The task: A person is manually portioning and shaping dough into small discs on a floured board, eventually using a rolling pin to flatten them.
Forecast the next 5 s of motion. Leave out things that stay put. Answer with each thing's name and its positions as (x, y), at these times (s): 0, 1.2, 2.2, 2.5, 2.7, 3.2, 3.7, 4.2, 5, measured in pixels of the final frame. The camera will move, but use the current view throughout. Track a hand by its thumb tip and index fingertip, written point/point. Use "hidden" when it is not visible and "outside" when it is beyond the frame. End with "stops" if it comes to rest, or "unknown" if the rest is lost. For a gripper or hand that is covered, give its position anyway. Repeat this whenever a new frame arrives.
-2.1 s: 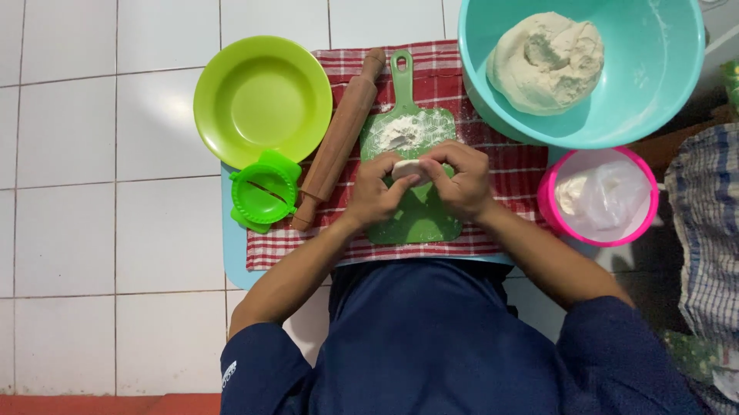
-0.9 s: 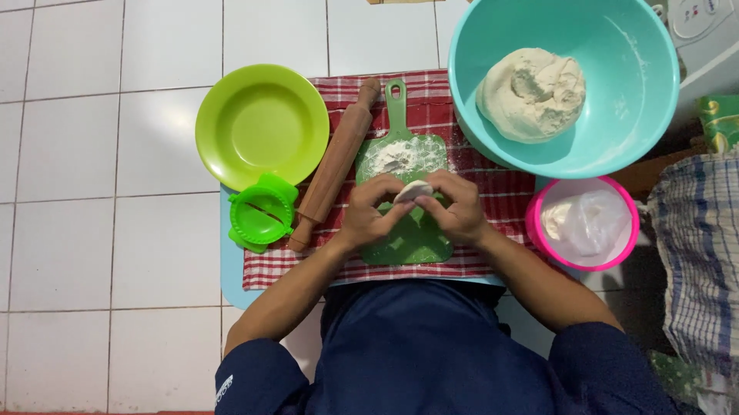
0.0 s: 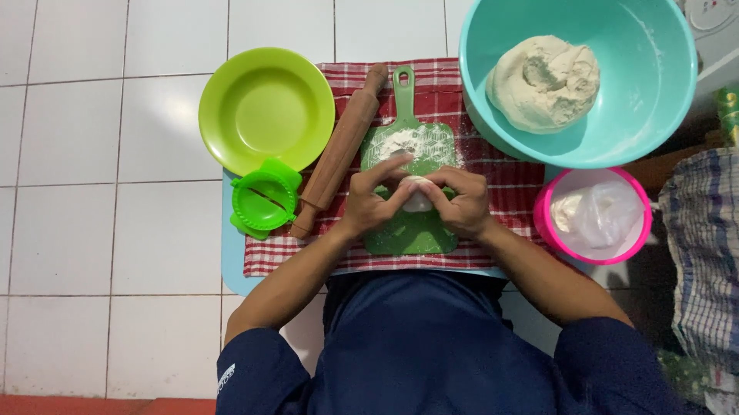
small dough disc: (417, 194) (409, 213) (414, 188) (416, 188) (416, 189) (411, 174) (396, 177) (371, 170) (377, 176)
left hand: (417, 185)/(414, 158) (408, 191)/(393, 206) (421, 192)/(404, 199) (424, 197)/(419, 180) (412, 182)/(409, 188) (413, 178)/(405, 156) (394, 164)/(397, 172) (370, 161)/(371, 170) (379, 166)/(378, 175)
right hand: (419, 181)/(416, 182) (409, 203)/(408, 211) (425, 184)/(424, 193) (424, 186)/(426, 194) (416, 200)/(415, 180) (423, 170)/(427, 157) (433, 152)/(424, 149) (408, 155)/(422, 159) (411, 202)/(417, 197)

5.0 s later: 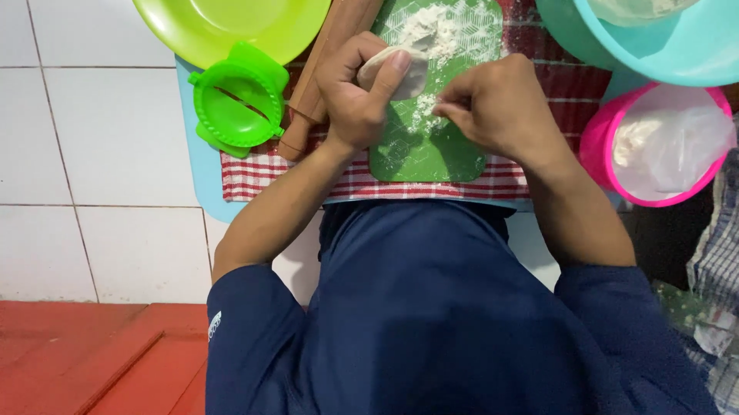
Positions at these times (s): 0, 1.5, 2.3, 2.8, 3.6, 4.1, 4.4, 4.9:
small dough disc: (395, 73) (397, 74) (401, 70) (408, 47) (439, 98) (436, 93) (435, 95) (434, 88)
left hand: (401, 56)/(395, 70) (406, 59)/(397, 76) (408, 54)/(401, 70) (422, 55)/(403, 26) (440, 72)/(438, 72) (443, 94)/(448, 68) (444, 84)/(443, 69) (443, 90)/(435, 73)
right hand: (430, 111)/(439, 104) (433, 64)/(447, 81) (379, 153)/(402, 104) (371, 165)/(390, 90) (444, 96)/(451, 76) (448, 77)/(450, 73) (442, 83)/(439, 87) (445, 82)/(442, 83)

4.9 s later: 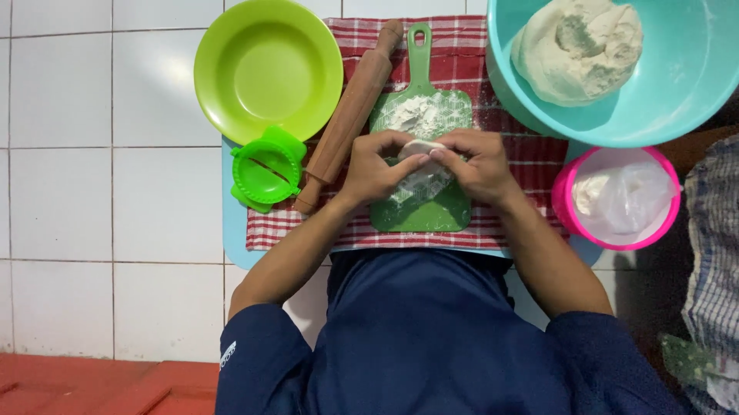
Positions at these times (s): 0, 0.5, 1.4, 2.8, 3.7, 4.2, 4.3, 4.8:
small dough disc: (421, 153) (413, 209) (412, 165) (425, 147) (430, 141) (455, 124) (439, 138) (414, 154)
wooden rolling pin: (350, 116) (350, 116) (350, 116) (350, 116) (362, 89) (383, 86) stops
left hand: (428, 155)/(421, 143) (412, 213)/(407, 208) (409, 158)/(406, 146) (400, 122)/(369, 91) (374, 103)/(345, 97) (389, 121)/(354, 111) stops
right hand: (430, 149)/(428, 150) (421, 206)/(419, 198) (421, 154)/(418, 145) (428, 133)/(432, 128) (392, 203)/(401, 154) (451, 146)/(463, 112) (435, 161)/(445, 126) (410, 132)/(426, 107)

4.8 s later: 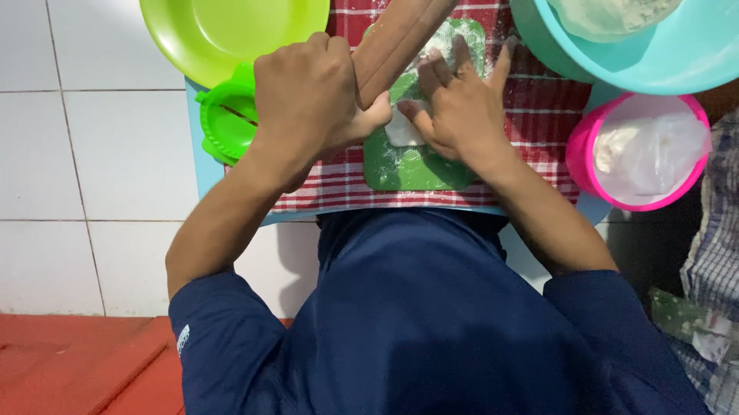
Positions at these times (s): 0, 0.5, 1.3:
small dough disc: (406, 124) (404, 125) (420, 105)
right hand: (402, 101)/(422, 66) (394, 157)/(414, 132) (443, 64)/(440, 66)

